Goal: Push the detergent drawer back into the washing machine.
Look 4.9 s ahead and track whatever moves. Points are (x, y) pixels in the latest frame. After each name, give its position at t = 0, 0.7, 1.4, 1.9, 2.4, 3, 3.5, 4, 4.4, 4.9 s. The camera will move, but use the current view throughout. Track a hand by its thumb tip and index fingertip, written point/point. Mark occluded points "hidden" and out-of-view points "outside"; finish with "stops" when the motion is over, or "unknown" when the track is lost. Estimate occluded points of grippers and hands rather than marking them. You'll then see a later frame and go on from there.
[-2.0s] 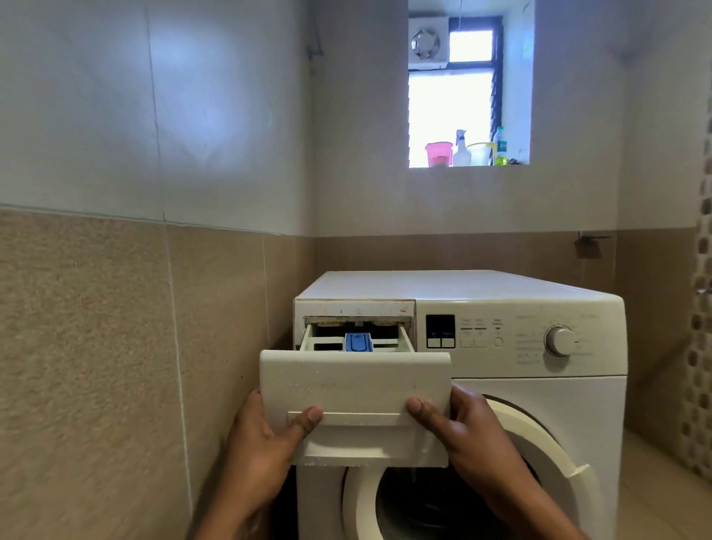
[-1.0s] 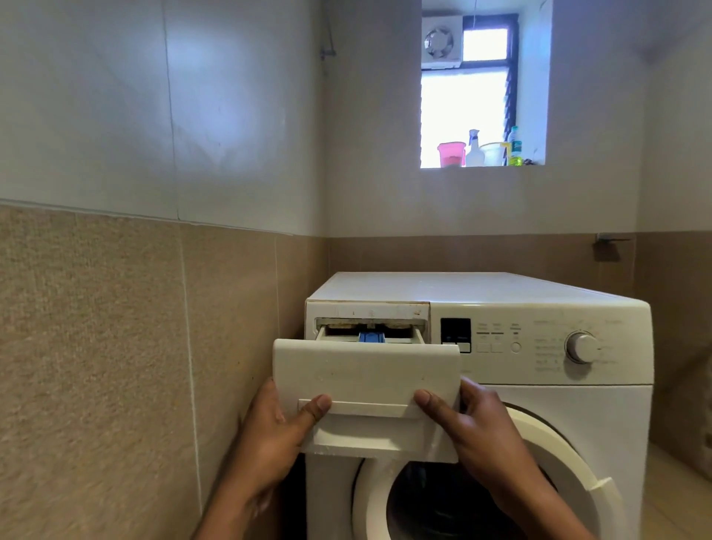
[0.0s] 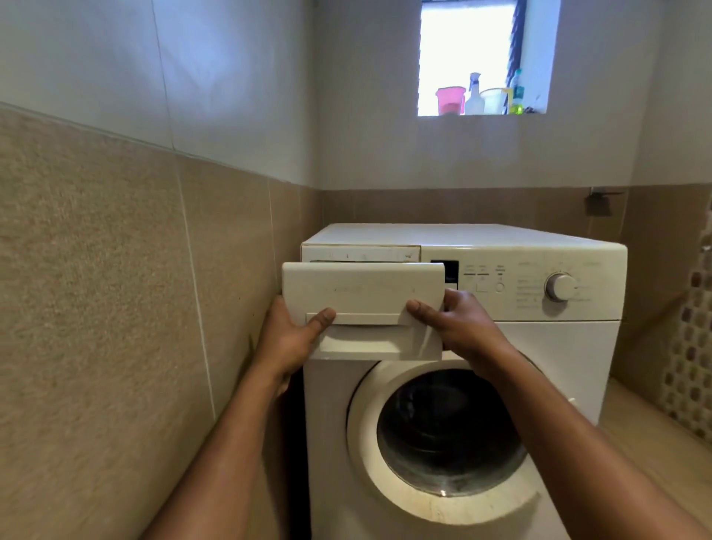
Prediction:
white detergent drawer: (363, 306) (359, 292) (361, 278) (362, 278) (364, 271) (360, 284) (358, 283) (363, 271) (361, 271) (357, 276)
left hand: (333, 309)/(310, 296) (352, 351)/(326, 303) (363, 333)/(334, 284) (355, 320)/(334, 295) (322, 234)/(348, 258) (340, 271)/(352, 300) (340, 281)/(345, 302) (346, 262)/(353, 277) (344, 268)/(350, 286) (334, 292)/(339, 314)
right hand: (408, 302)/(412, 295) (374, 342)/(396, 294) (370, 329)/(391, 283) (375, 335)/(380, 305) (403, 243)/(375, 267) (404, 272)/(372, 292) (395, 267)/(373, 295) (393, 256)/(373, 272) (396, 261)/(373, 281) (400, 282)/(375, 302)

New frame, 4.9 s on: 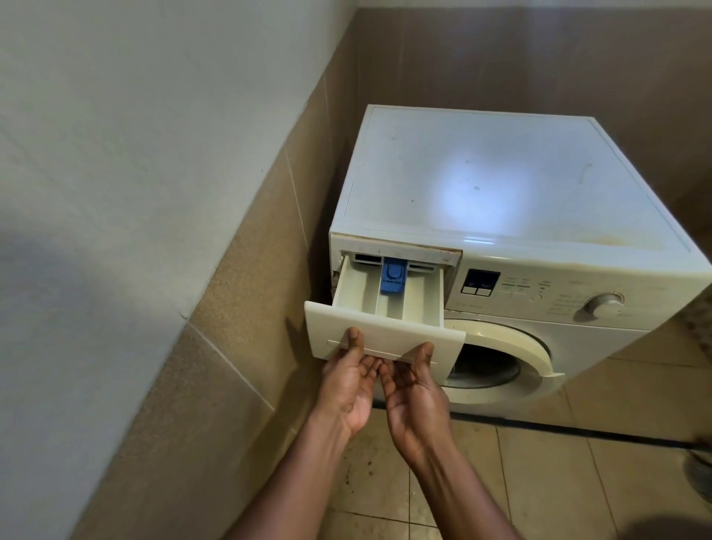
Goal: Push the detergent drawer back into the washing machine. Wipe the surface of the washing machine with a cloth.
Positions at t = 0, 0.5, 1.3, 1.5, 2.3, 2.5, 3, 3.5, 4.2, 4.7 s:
white detergent drawer: (384, 330) (391, 292) (386, 271) stops
left hand: (361, 336)/(365, 335) (372, 283)/(376, 288) (416, 307)/(395, 281) (485, 322)/(484, 276) unknown
right hand: (424, 348)/(398, 344) (429, 293)/(403, 298) (426, 286)/(425, 293) (494, 309)/(502, 296) unknown

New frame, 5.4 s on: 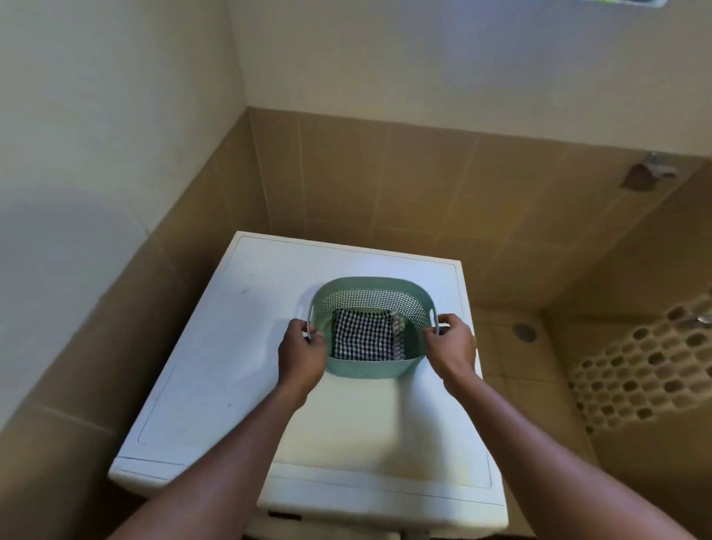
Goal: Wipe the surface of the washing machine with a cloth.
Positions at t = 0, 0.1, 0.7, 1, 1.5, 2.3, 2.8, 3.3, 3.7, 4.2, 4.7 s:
black and white checkered cloth: (368, 335) (368, 335) (378, 333) (369, 336) (383, 313) outside outside (159, 487) (249, 527) (212, 511) (201, 513)
left hand: (314, 332)/(314, 333) (314, 333)/(314, 334) (363, 328)/(359, 323) (351, 333)/(347, 331) (394, 317)/(402, 307) outside outside/(225, 509) (116, 536)/(113, 497) outside/(163, 521) outside/(161, 526) outside/(149, 530)
right hand: (429, 331)/(430, 323) (429, 338)/(429, 327) (393, 330)/(393, 328) (377, 348)/(391, 328) (403, 346)/(389, 299) outside (219, 513)/(250, 512) (136, 500)/(138, 480) (233, 527)/(238, 508) (188, 521)/(195, 497) (188, 509)/(182, 507)

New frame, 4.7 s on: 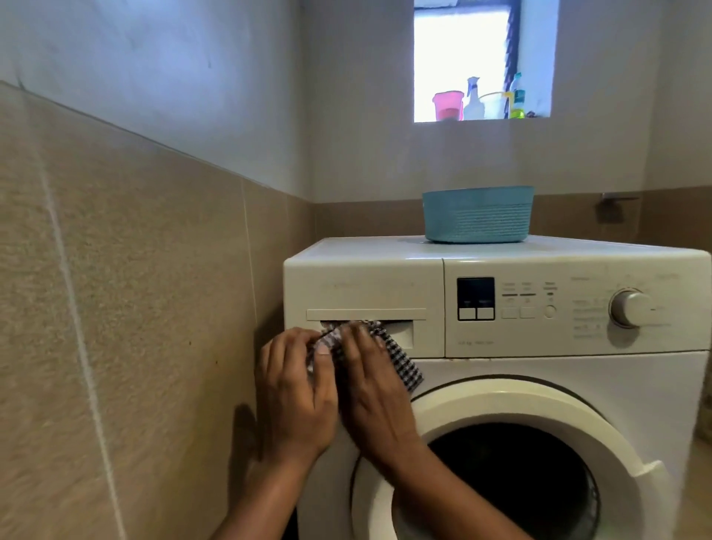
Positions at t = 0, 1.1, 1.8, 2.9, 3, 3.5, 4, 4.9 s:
black and white checkered cloth: (367, 353) (425, 340) (327, 321) (491, 246) (526, 254) (628, 246) (634, 245) (414, 217)
left hand: (317, 346)/(320, 339) (345, 370)/(346, 342) (296, 339)/(274, 311) (490, 277)/(473, 239) (523, 266)/(501, 236) (499, 262)/(468, 245) (408, 252)/(391, 254) (373, 192)/(360, 201)
right hand: (341, 379)/(349, 331) (428, 385)/(426, 321) (333, 364)/(307, 330) (445, 293)/(452, 239) (486, 283)/(491, 243) (586, 234)/(581, 242) (594, 232)/(597, 248) (394, 249)/(391, 232)

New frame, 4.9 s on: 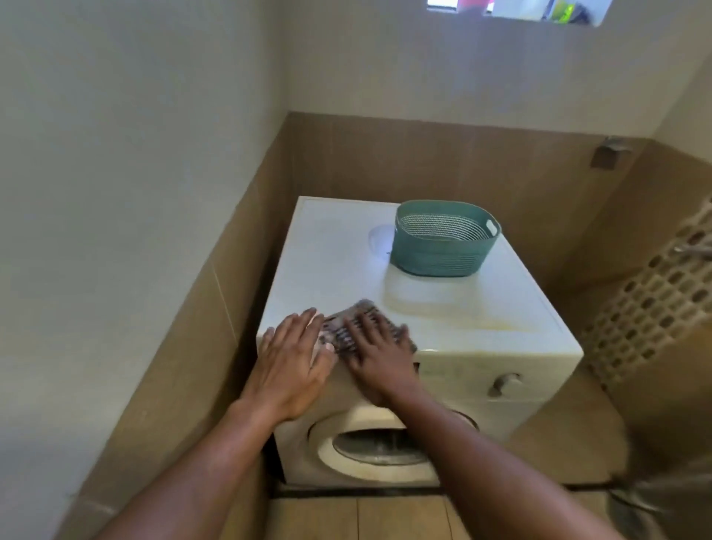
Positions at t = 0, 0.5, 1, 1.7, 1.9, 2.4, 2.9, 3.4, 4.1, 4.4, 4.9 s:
teal plastic basket: (443, 238) (443, 238) (443, 238) (443, 238) (443, 238) (443, 238) (442, 224) (529, 199) outside hidden hidden
black and white checkered cloth: (365, 328) (498, 330) (525, 311) (495, 197) (455, 205) (440, 235) (440, 228) (440, 228) hidden hidden hidden
left hand: (328, 341)/(321, 309) (430, 324)/(418, 306) (506, 305)/(478, 279) (469, 196)/(471, 195) (444, 210)/(429, 207) (420, 239)/(423, 232) (406, 207)/(401, 200) (475, 176)/(472, 182) outside unknown
right hand: (345, 350)/(348, 315) (499, 317)/(496, 311) (507, 312)/(521, 299) (515, 201)/(499, 202) (470, 214)/(470, 203) (464, 230)/(458, 227) (489, 220)/(501, 216) (600, 200)/(598, 210) unknown

